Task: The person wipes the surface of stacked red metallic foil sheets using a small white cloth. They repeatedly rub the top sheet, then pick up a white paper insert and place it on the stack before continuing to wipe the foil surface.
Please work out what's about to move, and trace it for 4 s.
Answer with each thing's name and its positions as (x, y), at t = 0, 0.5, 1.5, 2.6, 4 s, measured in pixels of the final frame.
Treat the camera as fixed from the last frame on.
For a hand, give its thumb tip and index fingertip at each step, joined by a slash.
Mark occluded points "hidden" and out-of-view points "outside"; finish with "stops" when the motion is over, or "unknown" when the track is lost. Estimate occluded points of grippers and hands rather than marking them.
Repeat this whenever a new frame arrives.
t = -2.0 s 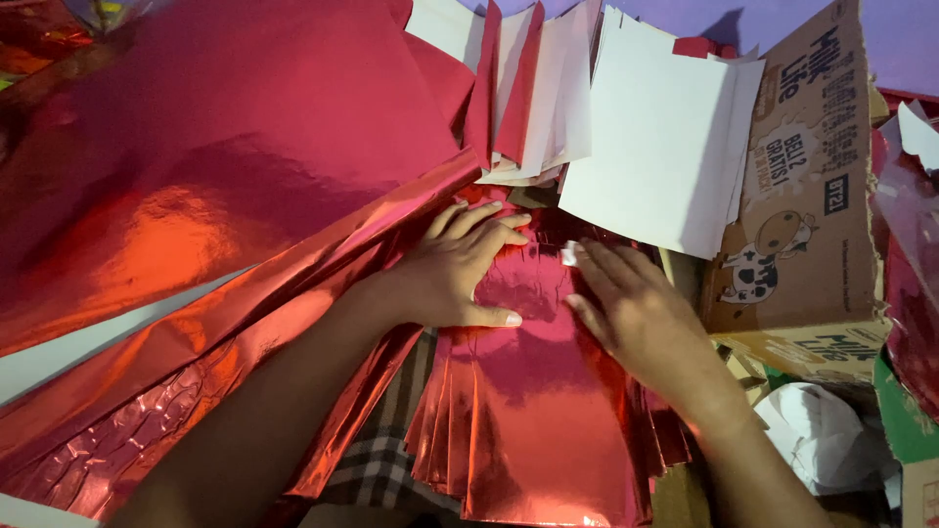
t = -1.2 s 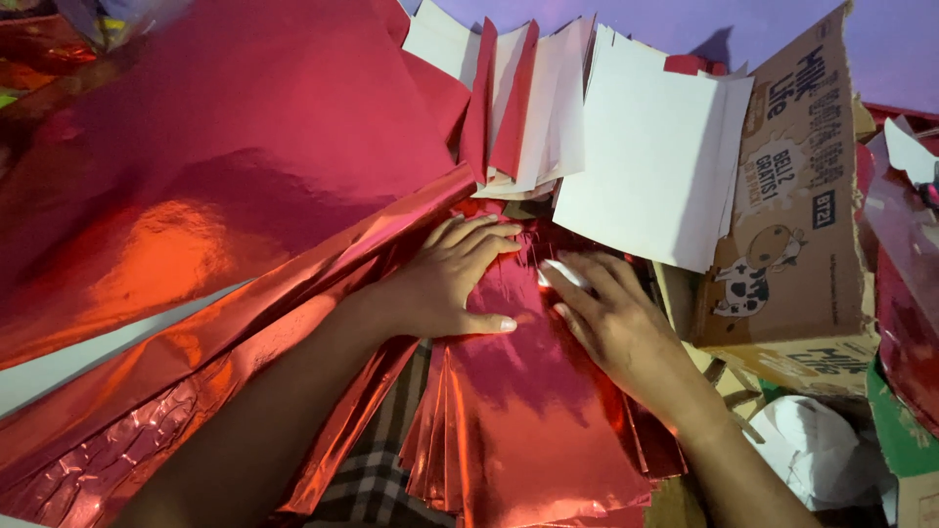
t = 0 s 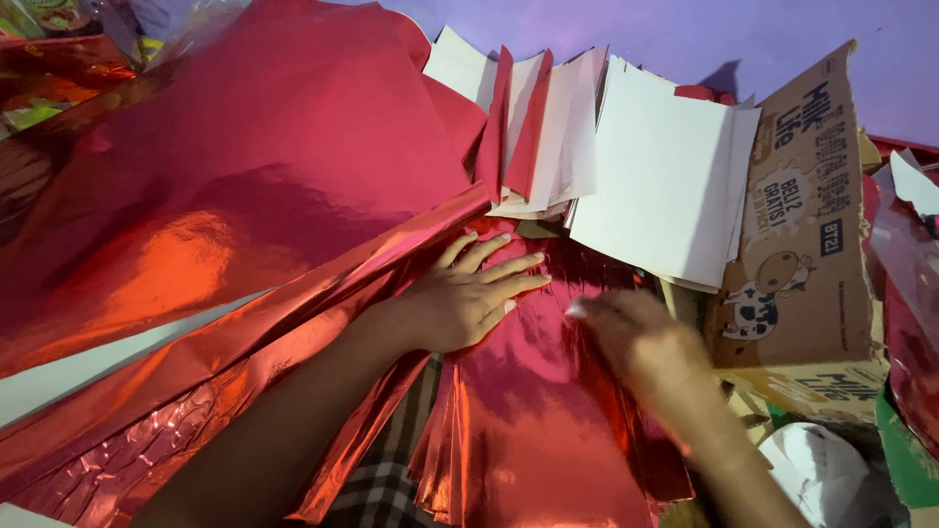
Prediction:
small white cloth: (577, 309) (577, 333) (560, 349) (507, 412) (601, 473)
left hand: (513, 306)/(549, 277) (509, 309)/(554, 294) (530, 334)/(555, 297) (533, 363)/(549, 283) (533, 363)/(550, 285)
right hand: (590, 325)/(580, 303) (604, 358)/(565, 339) (575, 365)/(565, 347) (542, 442)/(501, 414) (626, 478)/(593, 481)

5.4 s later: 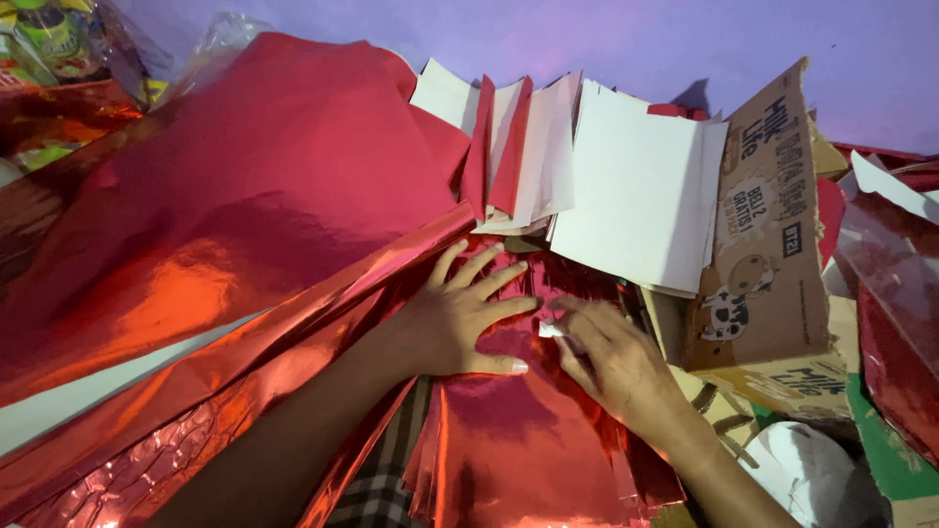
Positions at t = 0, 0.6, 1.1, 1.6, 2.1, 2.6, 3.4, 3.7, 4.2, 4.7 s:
small white cloth: (552, 330) (617, 311) (612, 318) (616, 329) (620, 342) (592, 356) (588, 355) (577, 346) (550, 352) (553, 299)
smooth white-backed red foil sheet: (634, 191) (634, 191) (627, 197) (625, 314) (507, 430) (504, 406) (534, 402) (542, 412) stops
left hand: (521, 374)/(537, 303) (519, 347)/(531, 309) (521, 341)/(533, 324) (504, 310)/(537, 311) (523, 337)/(522, 325) (500, 298)/(496, 281) (517, 324)/(515, 286) (512, 360)/(517, 295) (517, 363)/(522, 300) (510, 367)/(526, 301)
right hand: (556, 346)/(565, 342) (595, 314)/(587, 306) (606, 307)/(594, 279) (666, 331)/(657, 326) (589, 338)/(586, 333) (554, 388)/(548, 332) (579, 372)/(549, 319) (569, 353)/(559, 327) (550, 372)/(547, 353) (543, 378)/(540, 304)

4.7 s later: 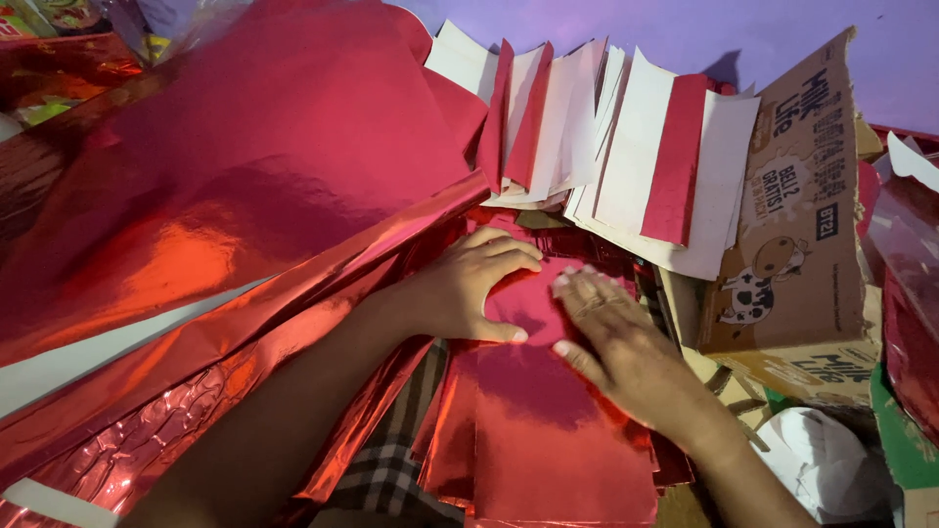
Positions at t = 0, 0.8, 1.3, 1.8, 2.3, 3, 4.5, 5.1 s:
small white cloth: (569, 274) (521, 278) (515, 286) (516, 299) (524, 313) (519, 338) (566, 379) (556, 419)
left hand: (522, 341)/(540, 276) (517, 346)/(540, 252) (520, 342)/(538, 259) (524, 345)/(535, 270) (512, 279)/(537, 270) (520, 311)/(542, 270) (526, 337)/(556, 286) (523, 327)/(553, 279)
right hand: (556, 353)/(556, 279) (515, 358)/(511, 294) (513, 361)/(501, 304) (518, 361)/(500, 316) (534, 370)/(516, 322) (531, 385)/(515, 357) (572, 396)/(558, 372) (575, 440)/(540, 414)

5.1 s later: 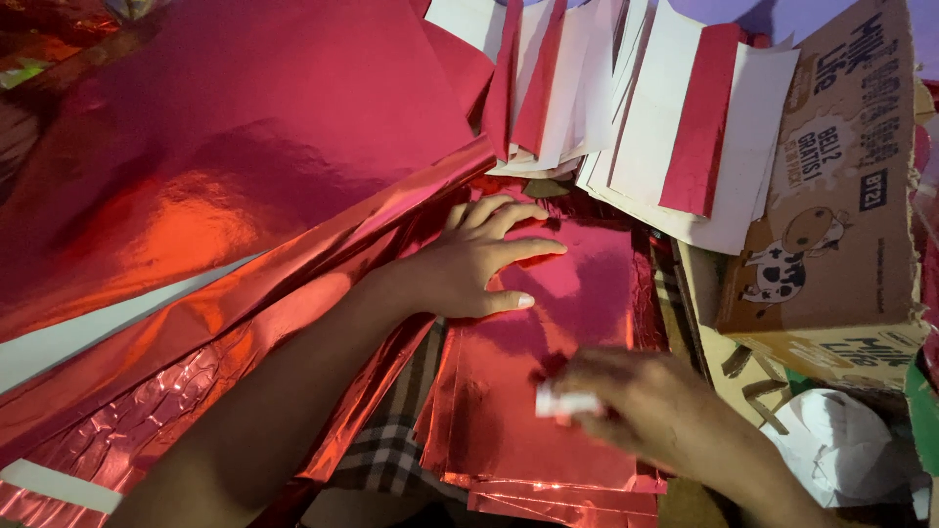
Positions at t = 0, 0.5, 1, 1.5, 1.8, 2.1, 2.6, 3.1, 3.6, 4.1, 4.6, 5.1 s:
small white cloth: (562, 400) (611, 449) (619, 309) (574, 268) (587, 249) (586, 253) (579, 255) (561, 242) (569, 242) (590, 261) (579, 271) (525, 304)
left hand: (528, 304)/(562, 253) (530, 306)/(563, 257) (539, 315)/(559, 259) (540, 325)/(555, 250) (538, 324)/(553, 244) (540, 324)/(553, 241) (529, 294)/(553, 219) (529, 301)/(552, 217) (527, 300)/(547, 221) (529, 300)/(546, 227) (537, 302)/(548, 247) (519, 249)/(546, 250)
right hand: (581, 421)/(545, 396) (609, 470)/(596, 457) (627, 340)/(616, 311) (577, 313)/(568, 266) (574, 312)/(588, 240) (572, 319)/(578, 253) (568, 322)/(569, 255) (547, 323)/(554, 254) (566, 304)/(562, 261) (596, 303)/(593, 277) (590, 308)/(581, 285) (544, 351)/(526, 319)

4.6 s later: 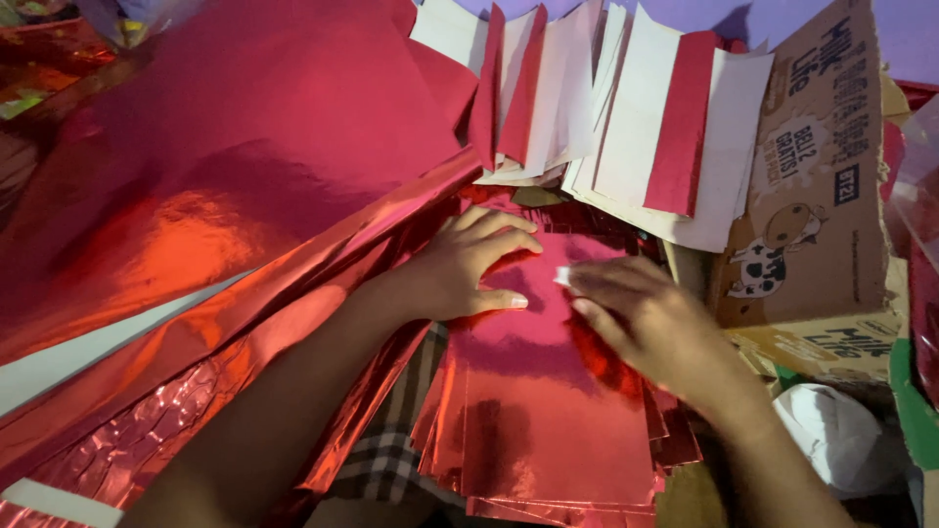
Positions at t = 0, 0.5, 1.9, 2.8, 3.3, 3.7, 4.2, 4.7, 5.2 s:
small white cloth: (565, 276) (513, 310) (588, 456) (619, 404) (558, 306) (557, 285) (553, 314) (630, 274) hidden
left hand: (526, 307)/(536, 253) (508, 256)/(534, 256) (527, 307)/(542, 270) (512, 295)/(538, 264) (520, 303)/(539, 274) stops
right hand: (577, 311)/(568, 289) (534, 355)/(515, 324) (579, 464)/(578, 473) (625, 407)/(620, 429) (564, 328)/(570, 316) (564, 309)/(569, 301) (557, 325)/(557, 319) (617, 259)/(611, 224) (620, 243)/(617, 210)

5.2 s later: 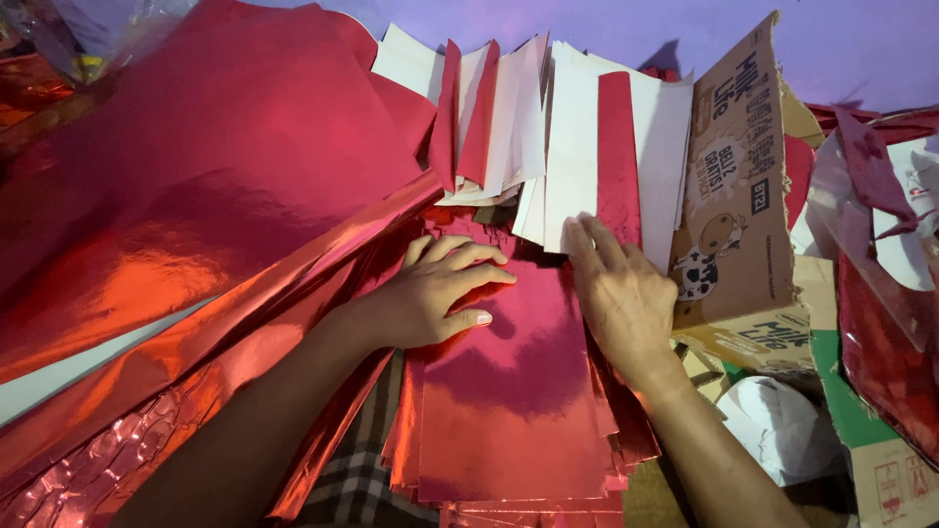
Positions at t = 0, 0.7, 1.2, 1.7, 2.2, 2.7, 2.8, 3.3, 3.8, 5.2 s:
small white cloth: hidden hidden (673, 363) (608, 358) (634, 362) (589, 333) (595, 323) (545, 331) (535, 338) (538, 377)
creased white-backed red foil sheet: (615, 158) (604, 172) (504, 301) (465, 372) (474, 355) (484, 401) (484, 399) (478, 402) (492, 383) (501, 381)
left hand: (492, 316)/(506, 287) (493, 317)/(507, 288) (490, 305)/(508, 285) (490, 322)/(480, 322) (472, 282)/(444, 289) (489, 350)/(506, 275) (485, 340)/(506, 275) (497, 356)/(497, 287) (496, 355)/(504, 281) (501, 349)/(504, 280)
right hand: (576, 255)/(571, 225) (597, 253)/(597, 260) (672, 270)/(660, 303) (558, 304)/(578, 321) (577, 316)/(568, 245) (545, 316)/(550, 263) (552, 301)/(563, 272) (524, 331)/(509, 285) (541, 347)/(526, 319) (547, 397)/(533, 393)

